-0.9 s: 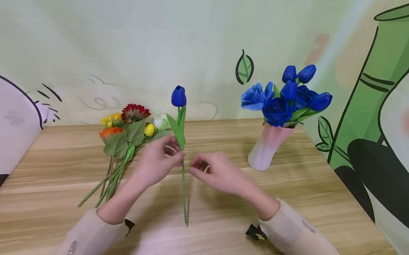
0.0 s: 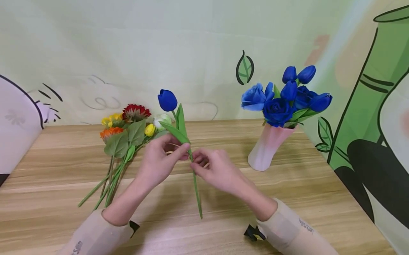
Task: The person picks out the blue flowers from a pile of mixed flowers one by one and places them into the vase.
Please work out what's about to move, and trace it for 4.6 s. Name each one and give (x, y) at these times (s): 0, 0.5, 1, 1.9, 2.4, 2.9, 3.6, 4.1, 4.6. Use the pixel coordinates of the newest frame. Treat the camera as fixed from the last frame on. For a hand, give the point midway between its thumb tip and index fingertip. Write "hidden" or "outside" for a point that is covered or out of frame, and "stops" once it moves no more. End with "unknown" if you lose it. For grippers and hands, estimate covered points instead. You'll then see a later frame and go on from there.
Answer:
blue tulip with green stem: (182, 136) (185, 137) (197, 128) (206, 122) (206, 123) (205, 130) (217, 123) (245, 104) (279, 95)
left hand: (188, 144) (187, 145) (181, 149) (175, 157) (169, 158) (166, 159) stops
right hand: (190, 161) (194, 156) (205, 149) (222, 137) (227, 132) (229, 129) (242, 120) (261, 110) (278, 109)

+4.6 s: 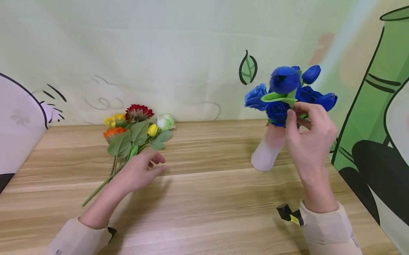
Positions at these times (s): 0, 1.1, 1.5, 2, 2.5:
blue tulip with green stem: (283, 96) (306, 115) (290, 112) (303, 114) hidden
right hand: (282, 109) (291, 113) (283, 122) (289, 111) unknown

